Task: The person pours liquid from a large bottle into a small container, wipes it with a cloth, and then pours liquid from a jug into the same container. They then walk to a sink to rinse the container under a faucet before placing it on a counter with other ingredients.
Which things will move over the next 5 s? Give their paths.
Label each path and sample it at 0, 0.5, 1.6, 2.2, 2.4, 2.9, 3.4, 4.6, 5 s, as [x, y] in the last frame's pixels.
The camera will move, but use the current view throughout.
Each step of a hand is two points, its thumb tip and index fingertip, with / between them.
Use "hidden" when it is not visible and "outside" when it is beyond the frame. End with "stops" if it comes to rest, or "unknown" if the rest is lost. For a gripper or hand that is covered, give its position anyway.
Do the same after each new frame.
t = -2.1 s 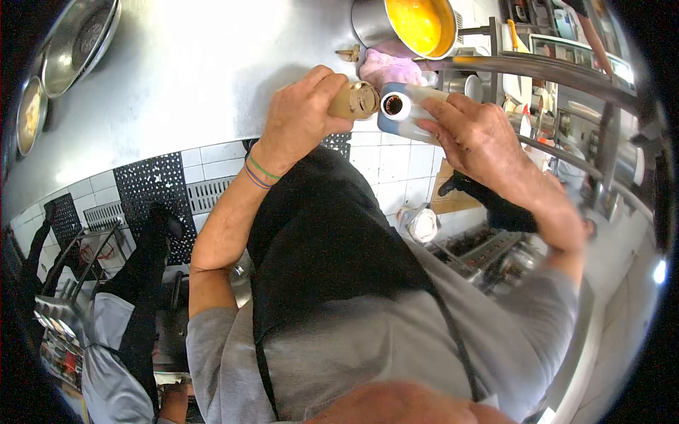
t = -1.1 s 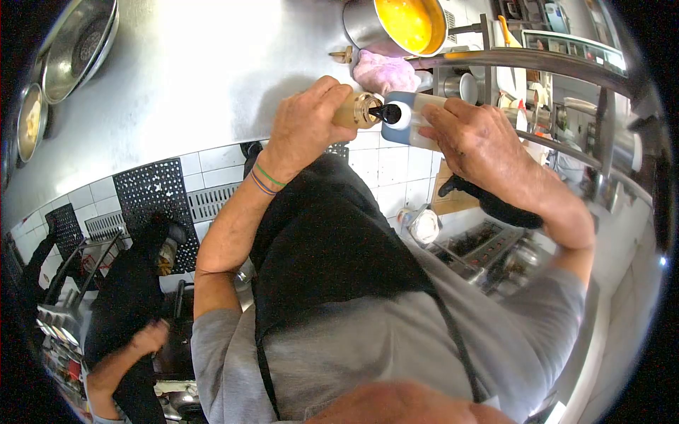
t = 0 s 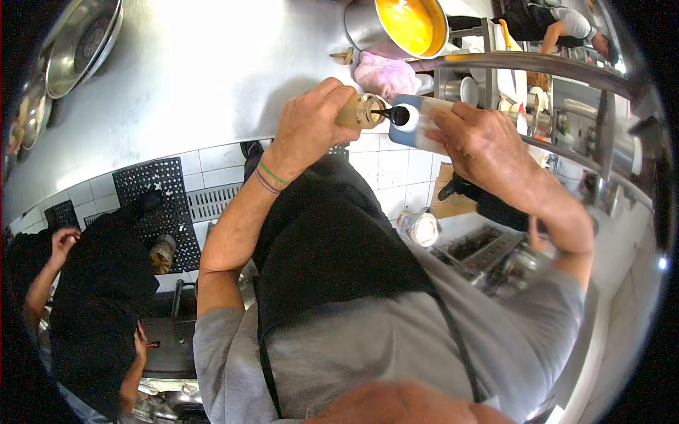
small squeeze bottle: [356, 111] [356, 110] [354, 102] [356, 100] [355, 98] [353, 98] [348, 96] [339, 95] [338, 96]
large plastic jug of dark sauce: [423, 123] [426, 124] [427, 116] [424, 113] [423, 113] [420, 112] [415, 109] [405, 108] [404, 110]
left hand: [352, 131]/[352, 95] [354, 129]/[352, 95] [353, 120]/[352, 89] [356, 118]/[354, 85] [353, 117]/[352, 84] [351, 116]/[351, 83] [350, 115]/[346, 83] [337, 114]/[337, 81] [337, 114]/[336, 81]
right hand: [439, 137]/[447, 126] [441, 137]/[451, 125] [443, 128]/[449, 114] [439, 125]/[444, 110] [438, 123]/[442, 108] [434, 123]/[440, 108] [428, 120]/[432, 100] [418, 116]/[424, 100] [417, 118]/[424, 102]

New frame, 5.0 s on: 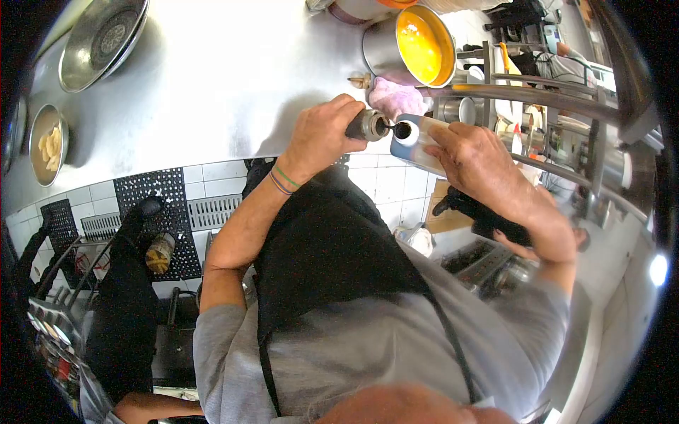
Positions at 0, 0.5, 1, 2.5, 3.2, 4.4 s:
small squeeze bottle: [364, 125] [363, 126] [316, 113] [273, 93] stops
large plastic jug of dark sauce: [423, 143] [421, 145] [386, 133] [398, 125] [403, 126] [399, 136]
white jug cap: hidden hidden hidden [370, 138] [390, 99] [391, 105]
left hand: [359, 140]/[362, 110] [361, 144]/[359, 112] [321, 130]/[313, 95] [377, 152]/[364, 122] [395, 107]/[385, 88] [392, 116]/[389, 97]
right hand: [435, 151]/[440, 137] [435, 152]/[435, 136] [409, 135]/[414, 117] [403, 128]/[414, 118] stops

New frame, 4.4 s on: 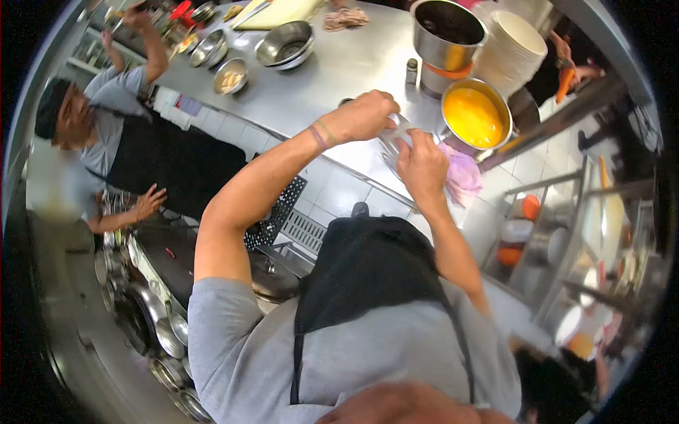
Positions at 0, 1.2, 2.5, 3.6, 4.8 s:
large plastic jug of dark sauce: [397, 144] [413, 167] [291, 163] hidden hidden
white jug cap: [394, 119] hidden [281, 136] hidden hidden
left hand: [392, 126]/[394, 115] [403, 124]/[400, 121] [338, 269]/[329, 275] [324, 258]/[313, 263] [320, 256]/[311, 262]
right hand: [401, 142]/[410, 134] [415, 146]/[433, 147] [286, 150]/[300, 150] [263, 94]/[268, 89] [265, 98]/[269, 96]

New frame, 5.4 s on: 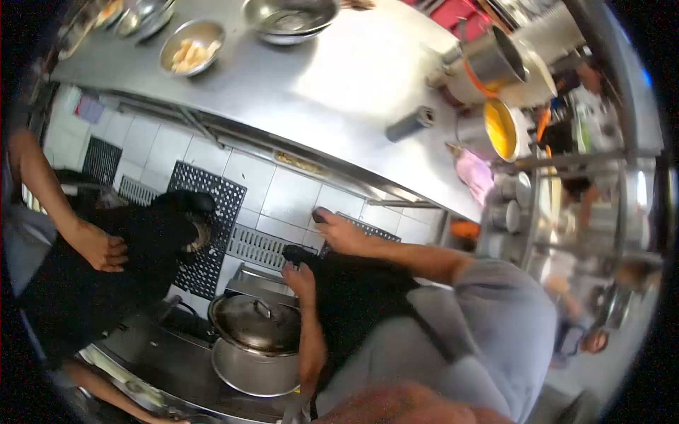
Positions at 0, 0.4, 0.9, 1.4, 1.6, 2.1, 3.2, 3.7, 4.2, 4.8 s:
small squeeze bottle: [410, 124] [410, 124] [408, 124] [412, 129] [449, 152] [511, 240] [545, 323] [556, 306] [564, 298] [568, 298]
squeeze bottle nozzle cap: [453, 148] [453, 148] [453, 148] [472, 158] [491, 197] [491, 314] [522, 352] [546, 325] [562, 318] [568, 326]
left hand: [302, 263]/[292, 263] [382, 157]/[373, 155] [420, 138]/[403, 114] [422, 135]/[415, 123] [455, 158]/[450, 144] [504, 252]/[511, 240] [539, 330]/[544, 324] [552, 312]/[556, 306] [560, 304]/[562, 298] [565, 303]/[567, 298]
right hand: [321, 234]/[316, 224] [425, 222]/[421, 218] [463, 160]/[462, 141] [474, 165]/[474, 152] [490, 200]/[487, 194] [501, 314]/[495, 309] [523, 355]/[524, 351] [547, 329]/[547, 324] [562, 321]/[563, 316] [568, 328]/[569, 326]

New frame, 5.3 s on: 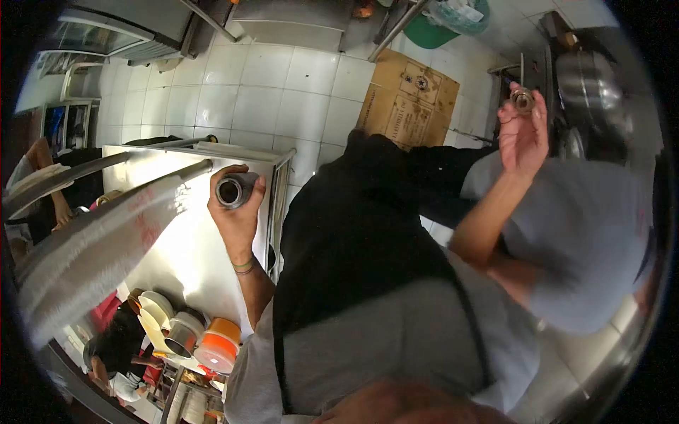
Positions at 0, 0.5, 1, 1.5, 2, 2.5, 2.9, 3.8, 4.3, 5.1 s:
small squeeze bottle: [237, 190] [261, 71] [275, 69] [296, 34] outside [366, 23] [360, 54] [371, 112] [372, 110] [400, 67]
squeeze bottle nozzle cap: [522, 101] outside outside hidden hidden hidden hidden hidden outside outside
left hand: [262, 179]/[243, 169] [275, 58]/[258, 63] [293, 53]/[269, 60] [308, 22]/[285, 27] outside [367, 15]/[348, 21] [363, 40]/[347, 48] [371, 100]/[362, 110] [370, 99]/[359, 107] [399, 55]/[384, 58]
right hand: [538, 112]/[532, 89] outside outside outside outside outside outside outside outside outside

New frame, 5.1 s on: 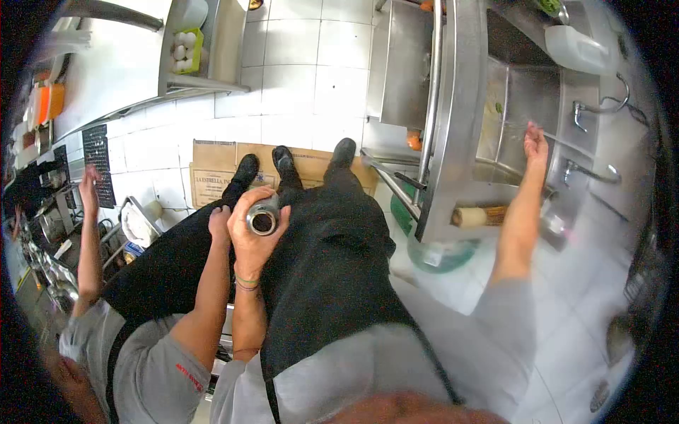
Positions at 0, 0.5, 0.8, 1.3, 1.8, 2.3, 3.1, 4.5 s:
small squeeze bottle: [264, 214] [285, 216] [279, 213] [303, 196] [322, 187] [352, 179] [395, 156] [390, 168]
squeeze bottle nozzle cap: [533, 129] [520, 130] [517, 126] hidden hidden hidden [501, 160] [399, 208]
chrome faucet handle: [565, 181] [565, 181] [565, 181] [565, 181] [567, 181] [570, 187] [580, 214] [580, 214]
left hand: [286, 209]/[269, 194] [306, 210]/[293, 195] [303, 210]/[290, 192] [323, 195]/[311, 179] [344, 187]/[335, 168] [373, 181]/[367, 159] [410, 172]/[406, 148] [412, 197]/[412, 155]
right hand: [538, 129]/[534, 127] [525, 123]/[518, 128] [522, 122]/[520, 117] [536, 135]/[532, 135] [567, 186]/[569, 186] [573, 192]/[572, 193] [492, 174]/[497, 152] [408, 238]/[402, 207]

